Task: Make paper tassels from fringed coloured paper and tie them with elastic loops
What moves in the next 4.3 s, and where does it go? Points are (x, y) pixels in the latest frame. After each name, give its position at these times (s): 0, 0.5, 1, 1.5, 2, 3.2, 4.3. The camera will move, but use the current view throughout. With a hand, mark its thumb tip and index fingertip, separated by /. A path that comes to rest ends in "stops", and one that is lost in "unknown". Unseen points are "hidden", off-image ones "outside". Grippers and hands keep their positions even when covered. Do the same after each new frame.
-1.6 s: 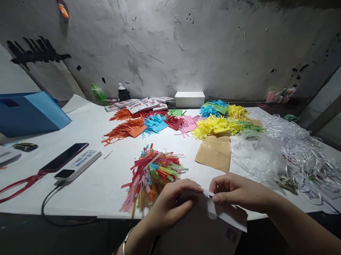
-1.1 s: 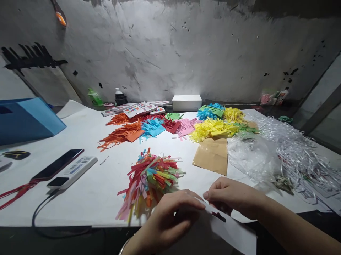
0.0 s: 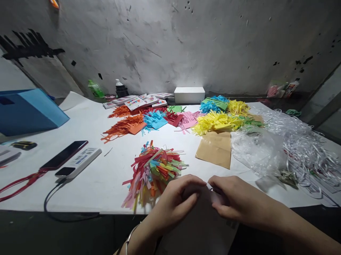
left hand: (195, 195)/(207, 187) (196, 193)/(206, 185) (194, 193)/(205, 185) (198, 191)/(206, 183) (199, 193)/(209, 187) (198, 194)/(207, 186) (189, 177)/(190, 192)
right hand: (218, 204)/(217, 202) (217, 200)/(216, 198) (216, 199)/(216, 200) (217, 197)/(221, 198) (220, 199)/(224, 198) (215, 202)/(223, 202) (229, 205)/(234, 227)

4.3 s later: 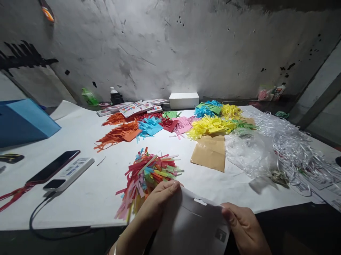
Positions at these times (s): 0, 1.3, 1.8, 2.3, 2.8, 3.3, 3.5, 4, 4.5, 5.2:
white printed tassel packaging box: (192, 227) (186, 210) (193, 197) (199, 187) (201, 191) (206, 196) (201, 193) (211, 196) (208, 197) (201, 203)
brown sticker backing sheet: (209, 153) (209, 153) (206, 152) (202, 169) (206, 173) (206, 178) (208, 174) (200, 173) (198, 173) (198, 170)
left hand: (181, 183)/(183, 198) (167, 182)/(171, 193) unknown
right hand: (221, 209)/(227, 231) (232, 198)/(210, 192) (211, 157)/(212, 149) (218, 169)/(210, 164) (220, 170)/(218, 163) (218, 170)/(214, 172) (222, 166)/(219, 169) (212, 173)/(210, 178) (215, 175)/(212, 179) (220, 191)/(224, 195)

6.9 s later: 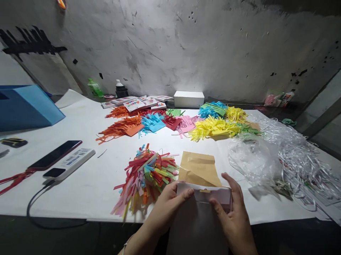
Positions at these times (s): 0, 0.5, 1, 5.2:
white printed tassel packaging box: (198, 223) (148, 205) (104, 189) hidden

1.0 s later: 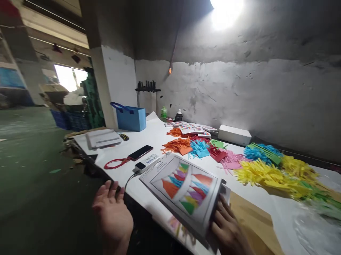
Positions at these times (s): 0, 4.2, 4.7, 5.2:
white printed tassel packaging box: (182, 193) hidden outside outside
multicoloured paper tassel bundle: (178, 228) hidden outside outside

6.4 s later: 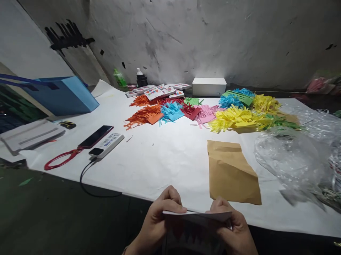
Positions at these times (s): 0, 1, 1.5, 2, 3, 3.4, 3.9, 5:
white printed tassel packaging box: (194, 234) (194, 232) (193, 230) (194, 231) (212, 233) (207, 234) (187, 200) (211, 199)
brown sticker backing sheet: (232, 171) (232, 171) (232, 171) (232, 171) (232, 171) (232, 171) (230, 172) (214, 170)
left hand: (180, 218)/(185, 218) (185, 213)/(192, 210) (195, 234)/(188, 190) (188, 228)/(184, 200) (194, 228)/(204, 225) (195, 225)/(203, 222) (174, 181)/(178, 182) (208, 172)/(213, 171)
right hand: (208, 223)/(209, 226) (215, 217)/(205, 211) (204, 225)/(202, 237) unknown

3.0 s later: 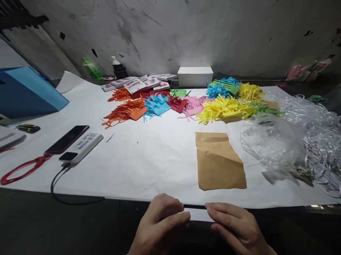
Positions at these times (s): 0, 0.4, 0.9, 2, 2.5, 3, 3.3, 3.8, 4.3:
white printed tassel packaging box: (198, 225) (193, 227) (171, 198) (196, 192) (196, 192) (197, 193) (196, 193) (183, 195) (169, 212)
brown sticker backing sheet: (219, 161) (219, 161) (217, 162) (200, 162) (204, 169) (204, 165) (204, 165) (199, 163) (187, 164)
left hand: (180, 223)/(189, 219) (182, 220)/(188, 217) (156, 180)/(161, 181) (193, 165)/(199, 164) (194, 165)/(201, 163) (194, 166)/(201, 162) (194, 165)/(200, 162) (177, 161)/(177, 154) (167, 174)/(172, 178)
right hand: (217, 227)/(207, 212) (208, 221)/(198, 215) (229, 163)/(231, 149) (212, 172)/(208, 153) (214, 166)/(210, 166) (220, 168)/(211, 158) (219, 167)/(211, 163) (208, 185)/(209, 186) (183, 198)/(184, 200)

